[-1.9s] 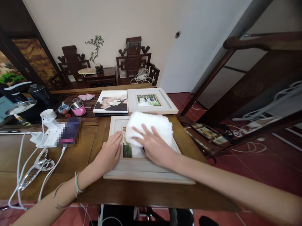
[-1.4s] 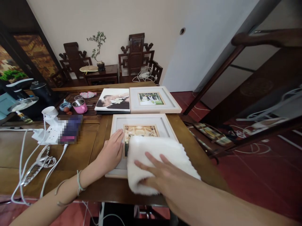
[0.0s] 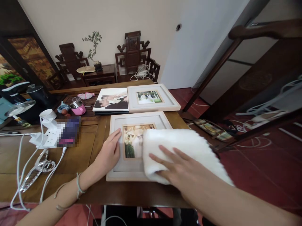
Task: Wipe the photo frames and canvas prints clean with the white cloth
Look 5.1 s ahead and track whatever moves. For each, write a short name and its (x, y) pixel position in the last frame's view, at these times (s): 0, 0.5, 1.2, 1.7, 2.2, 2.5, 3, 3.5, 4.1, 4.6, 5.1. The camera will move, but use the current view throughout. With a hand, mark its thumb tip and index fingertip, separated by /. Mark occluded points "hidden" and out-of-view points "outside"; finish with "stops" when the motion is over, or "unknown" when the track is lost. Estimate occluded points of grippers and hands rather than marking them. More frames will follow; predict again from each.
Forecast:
white fluffy cloth: (179, 155) (149, 161) (175, 120) (196, 161) (154, 110) (129, 118) (172, 116) (174, 134) (177, 163) (161, 114) (161, 123)
left hand: (119, 143)/(124, 132) (119, 141)/(124, 132) (123, 142)/(125, 132) (122, 143)/(125, 132) (122, 144)/(125, 132) (116, 148)/(126, 133) (115, 148)/(123, 132) (115, 147)/(124, 132) stops
right hand: (169, 179)/(154, 176) (149, 204)/(128, 182) (184, 137)/(161, 135) (204, 191)/(172, 182) (156, 125)/(137, 119) (132, 129)/(118, 129) (182, 128)/(159, 129) unknown

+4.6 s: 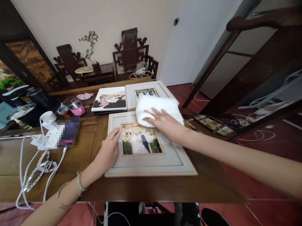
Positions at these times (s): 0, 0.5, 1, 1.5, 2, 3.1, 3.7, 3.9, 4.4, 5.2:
white fluffy cloth: (159, 112) (159, 120) (159, 129) (159, 128) (171, 155) (154, 147) (155, 151) (153, 157) (136, 129) (148, 149)
left hand: (114, 144)/(122, 131) (114, 144)/(122, 131) (114, 144)/(122, 131) (119, 141)/(122, 131) (121, 141)/(122, 130) (119, 142)/(122, 130) (119, 141)/(122, 130) (118, 141)/(122, 130) (118, 137)/(115, 123) (114, 143)/(120, 130)

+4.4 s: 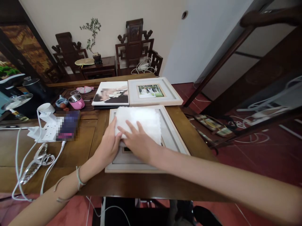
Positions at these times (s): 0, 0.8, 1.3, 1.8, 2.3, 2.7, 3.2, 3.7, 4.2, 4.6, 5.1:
white fluffy cloth: (138, 126) (151, 146) (177, 149) (169, 157) (149, 156) (213, 154) (194, 127) (180, 110) (138, 110) (177, 111) (178, 120)
left hand: (120, 133)/(117, 118) (114, 138)/(121, 126) stops
right hand: (129, 144)/(120, 140) (154, 169)/(135, 168) (180, 178)/(153, 174) (183, 182)/(159, 186) (157, 181)/(137, 180) (212, 177)/(192, 181) (199, 147)/(174, 149) (180, 122)/(159, 120) (136, 123)/(126, 121) (180, 121)/(160, 123) (185, 120)/(157, 116)

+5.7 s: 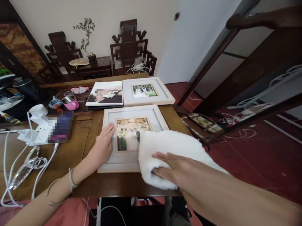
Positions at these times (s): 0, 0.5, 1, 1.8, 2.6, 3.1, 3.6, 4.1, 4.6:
white fluffy cloth: (174, 158) (155, 113) (160, 140) (153, 150) (153, 162) (139, 119) (139, 132) (134, 132) (132, 144)
left hand: (108, 140)/(117, 127) (108, 139)/(117, 127) (108, 140)/(117, 127) (108, 140)/(117, 127) (108, 139)/(117, 127) (108, 140)/(117, 126) (111, 136)/(116, 124) (114, 134)/(113, 120) (109, 130)/(111, 120)
right hand: (180, 179)/(151, 171) (155, 128)/(139, 121) (158, 163)/(137, 147) (163, 176)/(131, 164) (162, 201)/(130, 180) (138, 137)/(123, 134) (141, 149)/(121, 146) (123, 154)/(114, 150) (133, 173)/(114, 163)

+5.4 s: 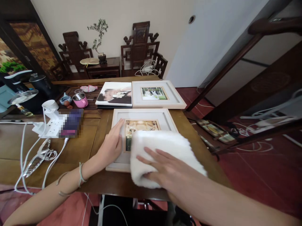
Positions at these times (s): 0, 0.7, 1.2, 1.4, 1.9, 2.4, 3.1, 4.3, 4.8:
white fluffy cloth: (164, 158) (134, 107) (159, 112) (181, 112) (171, 114) (182, 140) (191, 144) (164, 152) (210, 156)
left hand: (122, 136)/(126, 121) (119, 139)/(130, 129) (116, 140)/(130, 134) (116, 140)/(129, 132) (116, 138)/(128, 131) (116, 138)/(126, 131) (116, 137)/(126, 127) stops
right hand: (162, 185)/(143, 178) (132, 121)/(121, 118) (159, 122)/(145, 124) (181, 120)/(162, 124) (174, 121)/(157, 120) (194, 154)/(164, 147) (197, 160)/(170, 159) (148, 174)/(144, 170) (206, 176)/(192, 182)

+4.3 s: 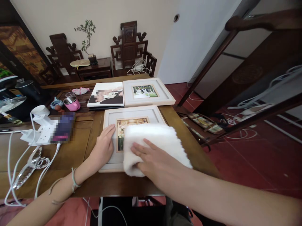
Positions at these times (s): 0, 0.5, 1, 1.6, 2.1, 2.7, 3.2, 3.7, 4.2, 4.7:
white fluffy cloth: (155, 149) (197, 148) (144, 154) (149, 157) (130, 124) (130, 123) (128, 109) (153, 103) (129, 111) (165, 115)
left hand: (109, 139)/(118, 127) (109, 139)/(118, 128) (109, 139)/(118, 128) (109, 138)/(117, 127) (111, 132)/(113, 122) (116, 135)/(115, 122) (110, 142)/(117, 127) (110, 141)/(118, 129) (109, 142)/(119, 130) (109, 140)/(117, 128)
right hand: (141, 172)/(137, 168) (194, 168)/(182, 175) (145, 189)/(128, 175) (139, 189)/(130, 179) (125, 142)/(117, 140) (125, 142)/(118, 139) (126, 121)/(122, 121) (152, 113)/(138, 112) (130, 122)/(122, 122) (171, 127)/(153, 128)

